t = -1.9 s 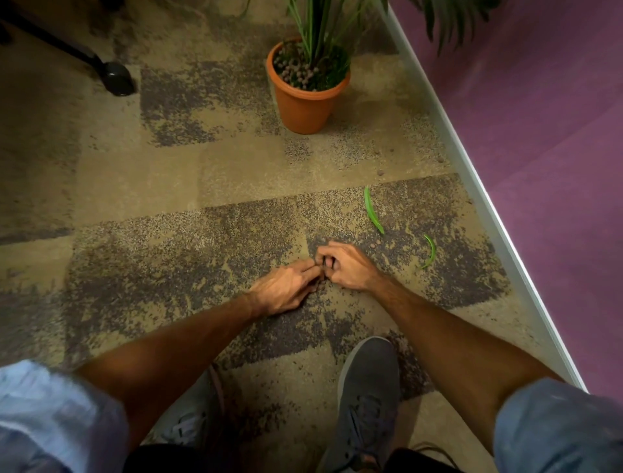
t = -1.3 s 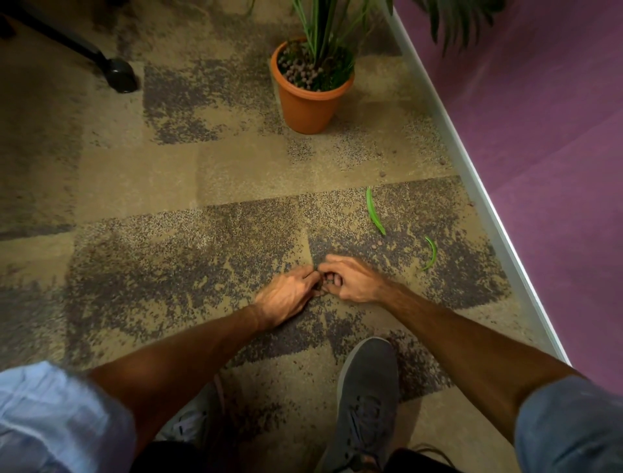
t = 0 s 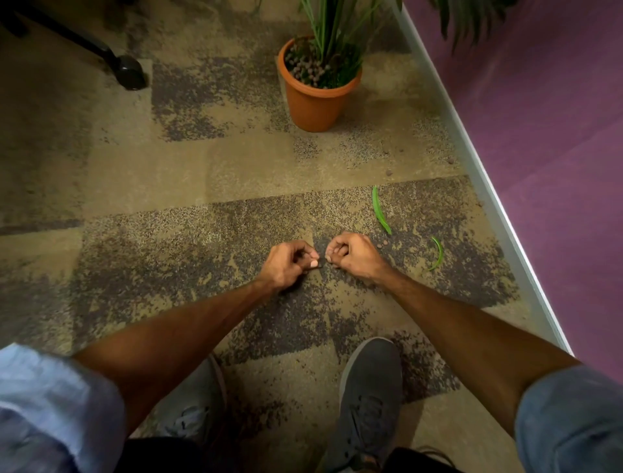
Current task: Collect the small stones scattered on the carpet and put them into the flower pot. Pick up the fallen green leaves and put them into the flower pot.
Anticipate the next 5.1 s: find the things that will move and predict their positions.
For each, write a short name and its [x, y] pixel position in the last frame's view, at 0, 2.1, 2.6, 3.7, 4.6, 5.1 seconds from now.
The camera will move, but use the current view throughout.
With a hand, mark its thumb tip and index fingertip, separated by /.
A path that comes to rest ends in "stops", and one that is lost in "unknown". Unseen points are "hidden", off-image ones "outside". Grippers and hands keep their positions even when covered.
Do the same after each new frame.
handful of small brown stones: [340, 252] [309, 49] hidden hidden hidden hidden
left hand: [313, 265]/[315, 258] [282, 33]/[296, 42] [286, 67]/[290, 71] [383, 173]/[384, 166] [402, 188]/[408, 188] [422, 210]/[431, 211]
right hand: [336, 259]/[332, 257] [315, 43]/[330, 49] [393, 83]/[385, 84] [388, 147]/[384, 140] [457, 157]/[456, 149] [458, 164]/[453, 160]

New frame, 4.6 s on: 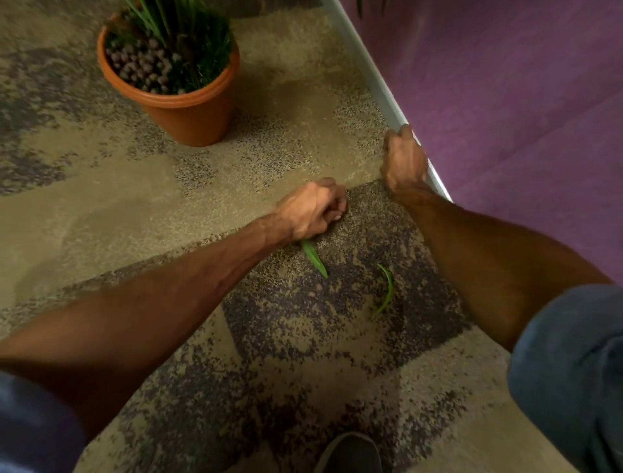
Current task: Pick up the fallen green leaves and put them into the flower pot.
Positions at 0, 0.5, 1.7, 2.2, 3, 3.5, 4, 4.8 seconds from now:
left hand: [330, 210]/[337, 208] [359, 233]/[371, 232] [359, 236]/[362, 234] [266, 141]/[267, 148] [85, 51]/[97, 50] [162, 105]/[188, 114] [298, 243]/[312, 240] [300, 277]/[303, 263]
right hand: [395, 151]/[392, 140] [397, 158]/[392, 153] [435, 225]/[431, 228] [337, 161]/[332, 158] [224, 64]/[226, 54] [349, 176]/[343, 176] [425, 234]/[429, 216] [397, 235]/[388, 232]

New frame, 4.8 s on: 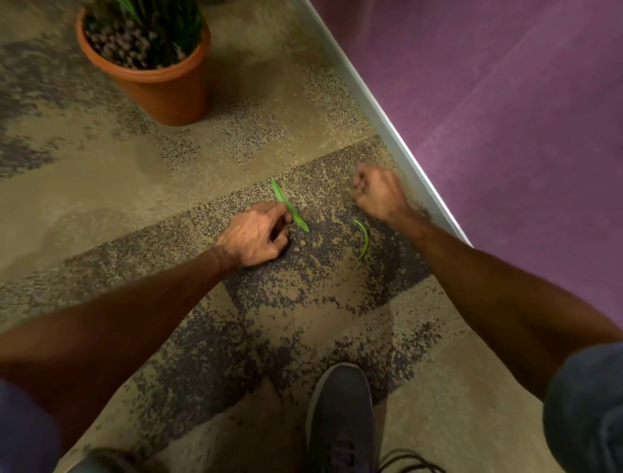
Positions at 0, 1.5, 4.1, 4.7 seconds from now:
long broad green leaf: [289, 206] [294, 228] hidden hidden
left hand: [284, 232]/[286, 221] [296, 208]/[298, 205] [100, 27]/[96, 42] [112, 21]/[90, 29]
right hand: [368, 191]/[360, 189] [340, 227]/[332, 229] [182, 29]/[195, 22] [166, 26]/[163, 23]

